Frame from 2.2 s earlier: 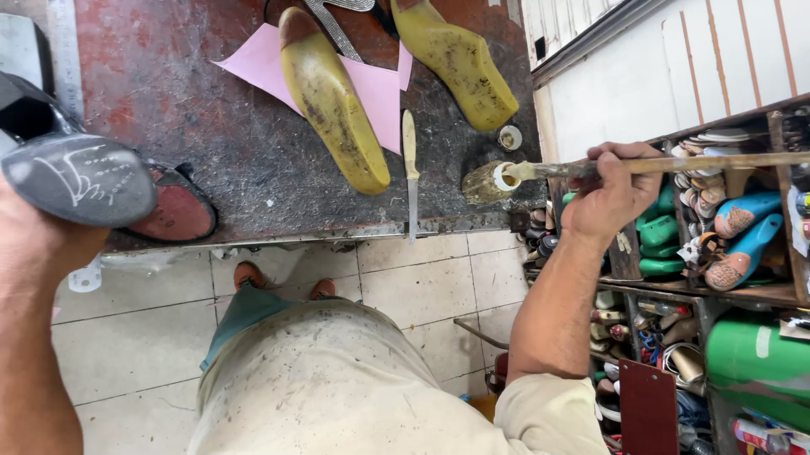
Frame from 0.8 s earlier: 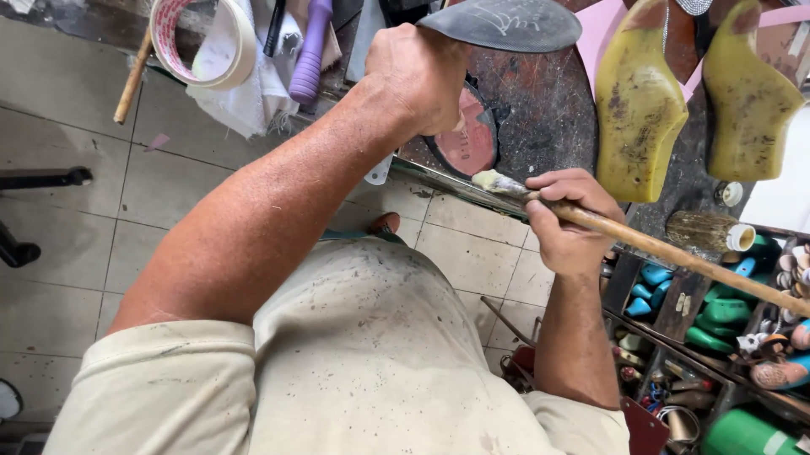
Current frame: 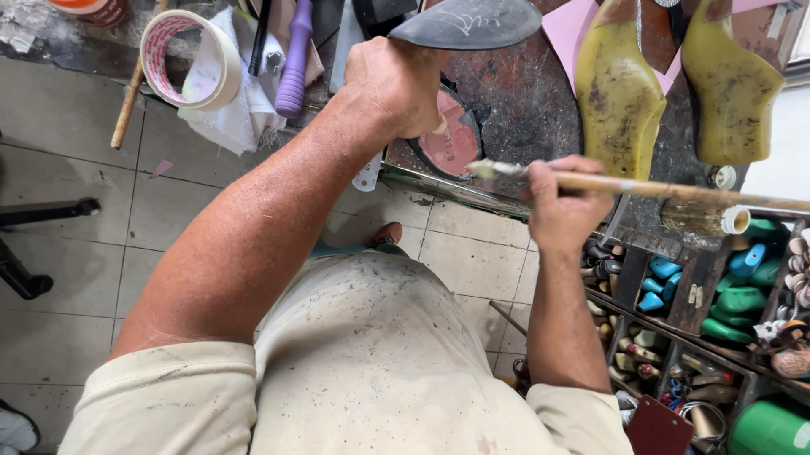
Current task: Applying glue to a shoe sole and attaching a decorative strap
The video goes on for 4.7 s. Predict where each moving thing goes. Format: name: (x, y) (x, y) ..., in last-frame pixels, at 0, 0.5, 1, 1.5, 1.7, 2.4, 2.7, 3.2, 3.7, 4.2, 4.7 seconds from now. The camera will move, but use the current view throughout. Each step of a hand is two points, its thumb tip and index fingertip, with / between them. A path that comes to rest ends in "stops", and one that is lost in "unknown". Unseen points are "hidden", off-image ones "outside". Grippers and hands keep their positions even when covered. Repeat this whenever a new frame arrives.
long wooden glue brush: (658, 191) (657, 176) (649, 188) (645, 182) (635, 160) (526, 180) (522, 192) (523, 186) (510, 177) (590, 135) (611, 83)
black and pink shoe sole: (449, 35) (439, 17) (429, 36) outside outside outside outside outside outside stops
left hand: (445, 133)/(430, 75) (449, 135)/(417, 75) (414, 102)/(405, 83) (441, 137)/(410, 6) (440, 140)/(409, 8) (436, 132)/(409, 3) (433, 133)/(410, 2) (435, 142)/(406, 5) (431, 135)/(408, 10) (434, 143)/(404, 10) (433, 144)/(403, 11)
right hand: (536, 159)/(546, 167) (527, 131)/(535, 138) (522, 107)/(543, 114) (542, 114)/(558, 124) (511, 99)/(528, 105) (441, 92)/(453, 100) (432, 103)/(445, 110) (444, 73)/(455, 80) (426, 82)/(435, 84) (465, 70)/(477, 76) (472, 62)/(487, 62)

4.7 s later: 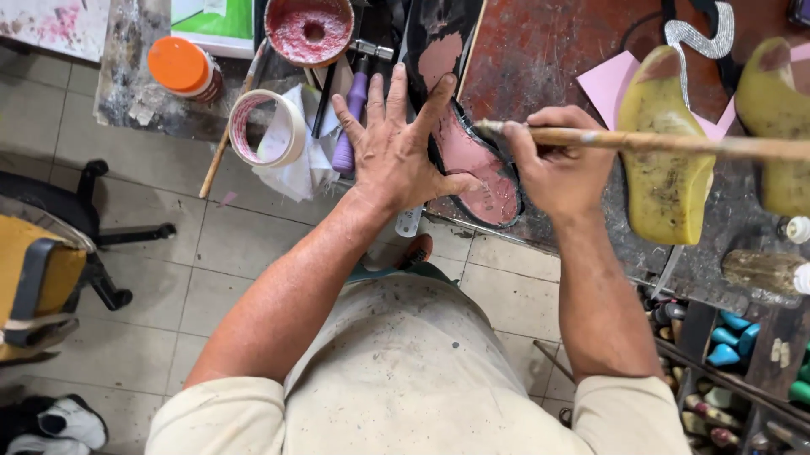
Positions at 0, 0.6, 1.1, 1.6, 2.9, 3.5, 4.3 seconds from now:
long wooden glue brush: (652, 142) (676, 107) (695, 158) (674, 187) (705, 268) (691, 278) (701, 277)
right hand: (512, 122)/(526, 123) (537, 110)/(555, 111) (560, 145)/(579, 147) (525, 141)/(534, 140) (577, 224)/(587, 232) (567, 242)/(574, 245) (594, 219)/(617, 229)

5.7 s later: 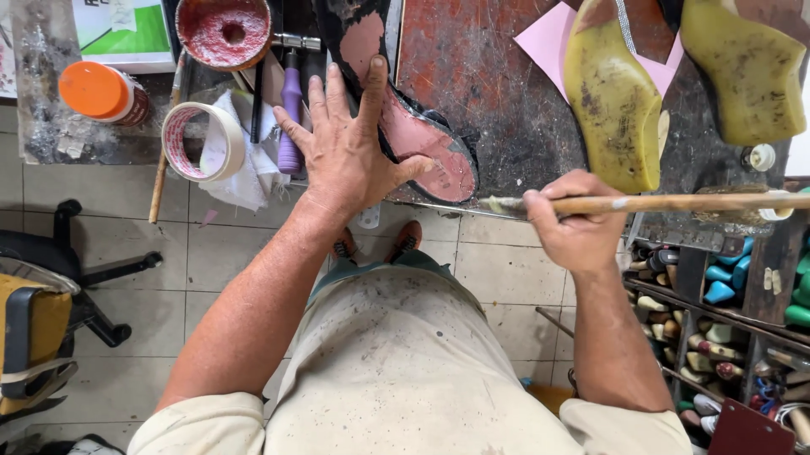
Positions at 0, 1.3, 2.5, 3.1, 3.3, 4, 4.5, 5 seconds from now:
long wooden glue brush: (658, 202) (626, 286) (590, 247) (533, 176) (510, 144) (479, 88) (477, 16) (487, 17)
left hand: (433, 173)/(379, 60) (432, 171)/(377, 63) (341, 127)/(367, 69) (318, 48)/(321, 34) (324, 34)/(338, 30) (339, 44)/(349, 30) (337, 90)/(345, 25) (324, 100)/(338, 25)
right hand: (530, 190)/(547, 197) (515, 231)/(525, 233) (490, 205)/(503, 210) (405, 147)/(414, 146) (385, 131)/(393, 132) (385, 110)/(389, 111) (406, 56)/(422, 71) (412, 57)/(431, 67)

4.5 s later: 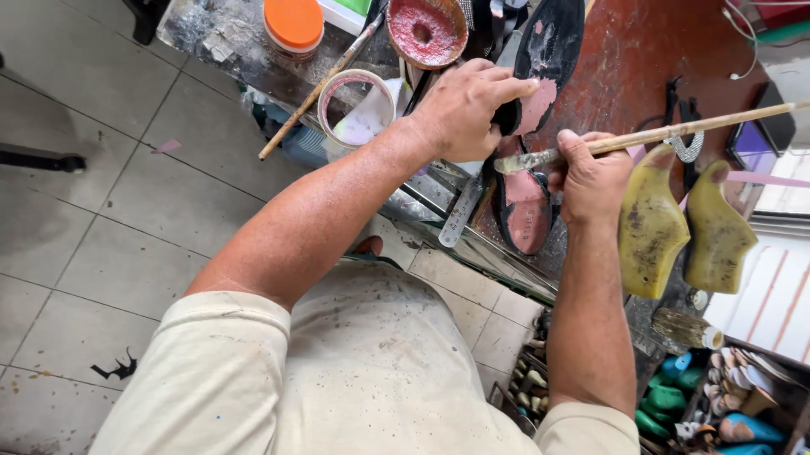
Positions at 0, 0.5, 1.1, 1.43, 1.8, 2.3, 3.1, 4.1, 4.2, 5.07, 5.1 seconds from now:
long wooden glue brush: (645, 136) (659, 143) (654, 142) (662, 176) (668, 266) (677, 205) (620, 282) (679, 268) (700, 273) (684, 290) (684, 285)
left hand: (493, 127)/(536, 87) (472, 128)/(530, 83) (477, 139)/(529, 82) (485, 143)/(531, 80) (479, 145)/(534, 80) (477, 145)/(533, 85) (471, 127)/(530, 84) stops
right hand: (565, 132)/(573, 149) (573, 136)/(587, 151) (571, 137)/(582, 149) (572, 192)/(577, 199) (571, 201)/(582, 203) (573, 202)/(578, 197) (559, 192)/(568, 195) (576, 187)/(588, 193) (612, 182)/(619, 189) (580, 204)/(588, 205) (578, 203)/(587, 203)

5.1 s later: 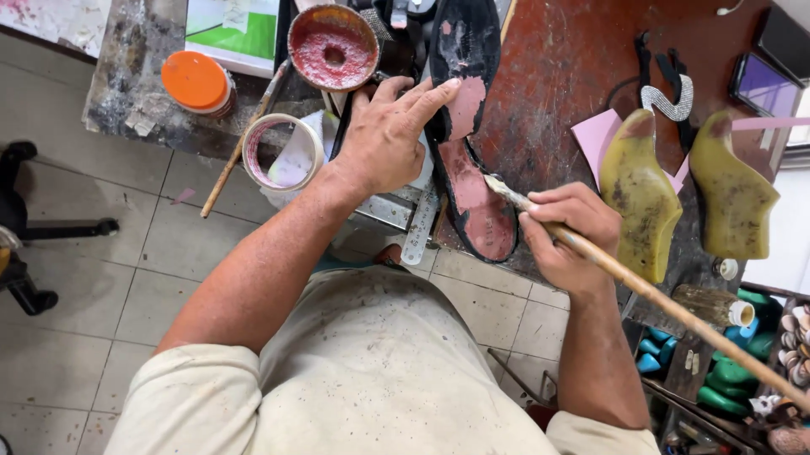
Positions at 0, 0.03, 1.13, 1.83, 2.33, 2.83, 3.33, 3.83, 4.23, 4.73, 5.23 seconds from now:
long wooden glue brush: (639, 286) (639, 280) (634, 212) (692, 254) outside outside outside (797, 345) (676, 276) (645, 171) (641, 181)
black and pink shoe sole: (464, 109) (465, 108) (466, 107) (467, 109) (447, 108) (403, 98) (363, 92) (474, 99) (465, 109) stops
left hand: (408, 141)/(453, 83) (408, 140)/(453, 84) (428, 175)/(454, 82) (428, 173)/(459, 87) (417, 174)/(438, 82) (403, 158)/(369, 92) (360, 158)/(309, 164) (457, 163)/(479, 86) (433, 174)/(457, 83) stops
right hand: (519, 204)/(526, 205) (518, 204)/(525, 204) (550, 200)/(556, 200) (604, 177)/(622, 175) outside (765, 321)/(774, 322) outside outside (561, 224)/(586, 219) (518, 169)/(534, 161) (510, 159)/(517, 156)

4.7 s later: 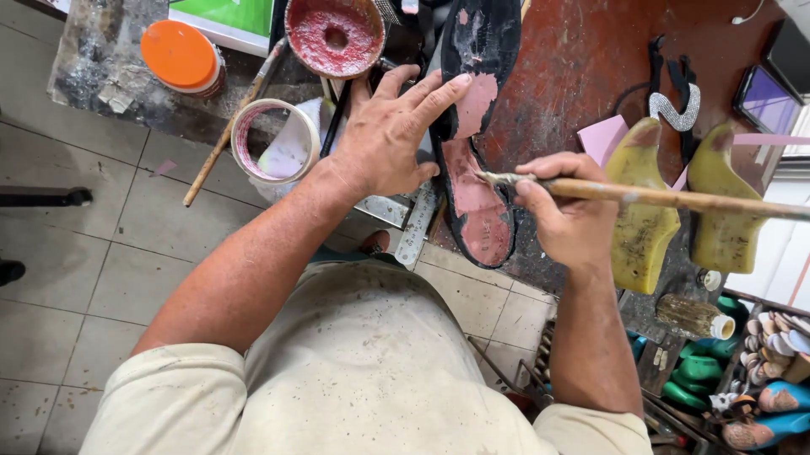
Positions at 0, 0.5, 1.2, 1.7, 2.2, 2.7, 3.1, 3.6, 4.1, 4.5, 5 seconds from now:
long wooden glue brush: (652, 196) (645, 205) (662, 245) (663, 220) (639, 234) (661, 240) (621, 231) (625, 218) (636, 186) (644, 153) (580, 162)
left hand: (431, 174)/(464, 79) (426, 174)/(462, 81) (427, 174)/(464, 80) (427, 174)/(462, 80) (426, 173)/(461, 81) (428, 173)/(461, 80) (429, 174)/(463, 83) (427, 170)/(462, 80) (429, 172)/(463, 81) (441, 160)/(462, 83) (438, 178)/(466, 83)
right hand: (520, 180)/(538, 174) (512, 168)/(520, 165) (538, 197)/(538, 200) (530, 196)/(533, 196) (532, 215)/(535, 214) (564, 192)/(585, 203) (516, 209)/(538, 210) (519, 181)/(541, 184) (545, 149)/(567, 153) (574, 206)/(585, 213) (562, 209)/(571, 211)

